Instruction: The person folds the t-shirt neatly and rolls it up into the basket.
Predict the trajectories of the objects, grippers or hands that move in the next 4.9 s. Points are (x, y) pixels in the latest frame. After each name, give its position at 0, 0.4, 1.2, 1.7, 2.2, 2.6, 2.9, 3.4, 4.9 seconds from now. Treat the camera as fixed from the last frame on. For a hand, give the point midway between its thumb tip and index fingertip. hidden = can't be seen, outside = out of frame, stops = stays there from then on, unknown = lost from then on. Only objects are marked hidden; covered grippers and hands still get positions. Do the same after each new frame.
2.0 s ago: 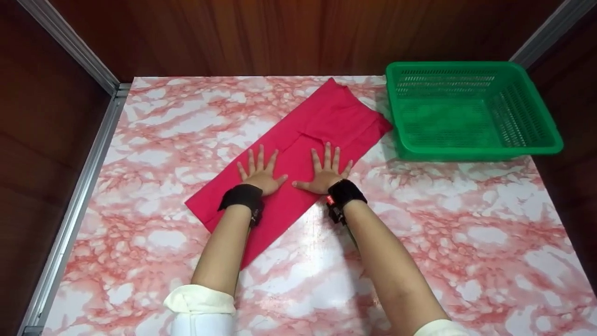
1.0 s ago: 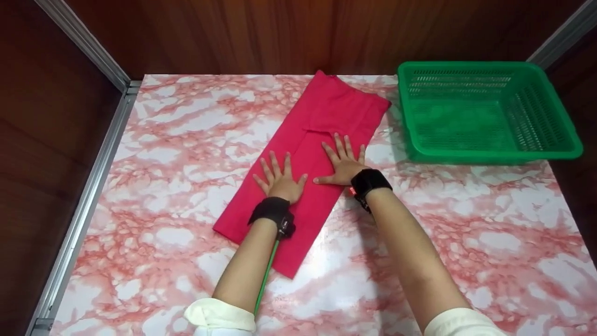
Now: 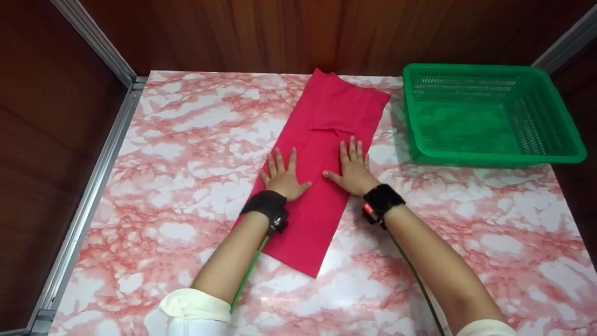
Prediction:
left hand: (307, 162) (293, 168) (295, 170) (301, 172) (309, 172) unknown
right hand: (336, 155) (321, 179) (321, 180) (327, 178) unknown

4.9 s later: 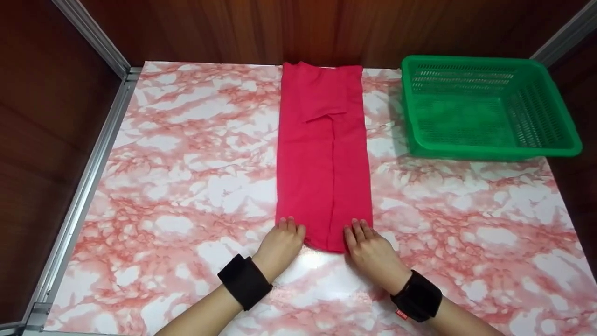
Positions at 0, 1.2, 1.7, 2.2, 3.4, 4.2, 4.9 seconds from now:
red t-shirt: (324, 157) (324, 141) (324, 135) (324, 131) (323, 130) (323, 135) (327, 160)
left hand: (299, 227) (294, 202) (294, 159) (295, 144) (305, 172) (300, 176) (303, 208)
right hand: (351, 234) (368, 200) (365, 162) (361, 146) (345, 176) (355, 180) (359, 213)

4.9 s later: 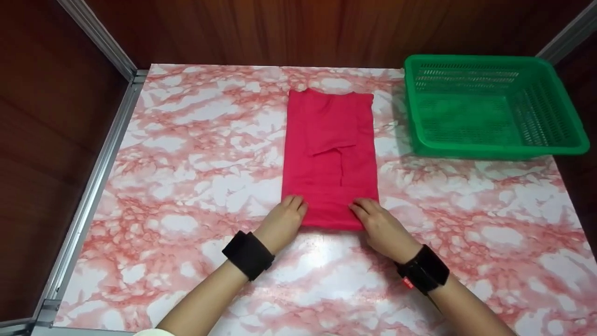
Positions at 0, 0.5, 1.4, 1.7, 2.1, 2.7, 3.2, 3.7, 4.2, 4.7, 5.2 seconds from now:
red t-shirt: (330, 160) (330, 178) (329, 179) (329, 177) (328, 177) (327, 177) (327, 176) (326, 174) (328, 180) (331, 190) (331, 201)
left hand: (306, 207) (303, 234) (303, 200) (302, 182) (307, 182) (316, 216) (316, 204) (312, 199) (310, 207) (310, 224) (311, 226)
right hand: (362, 212) (367, 231) (373, 202) (368, 184) (358, 186) (352, 213) (351, 204) (353, 200) (359, 209) (366, 220) (374, 228)

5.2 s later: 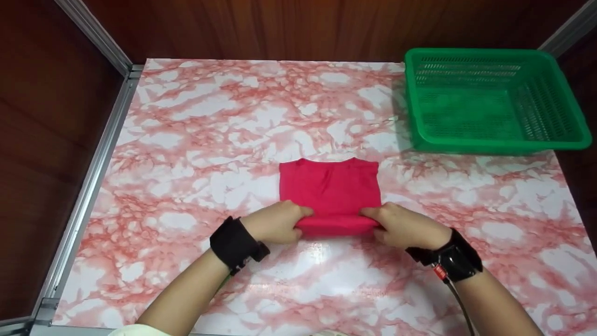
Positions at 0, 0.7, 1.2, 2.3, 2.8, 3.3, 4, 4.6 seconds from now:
red t-shirt: (330, 198) (331, 184) (330, 173) (331, 173) (349, 179) (412, 165) (485, 107) (484, 108)
left hand: (310, 223) (303, 164) (298, 145) (297, 158) (315, 156) (366, 140) (437, 89) (453, 89)
right hand: (374, 225) (368, 166) (370, 153) (373, 158) (391, 155) (465, 137) (545, 74) (534, 80)

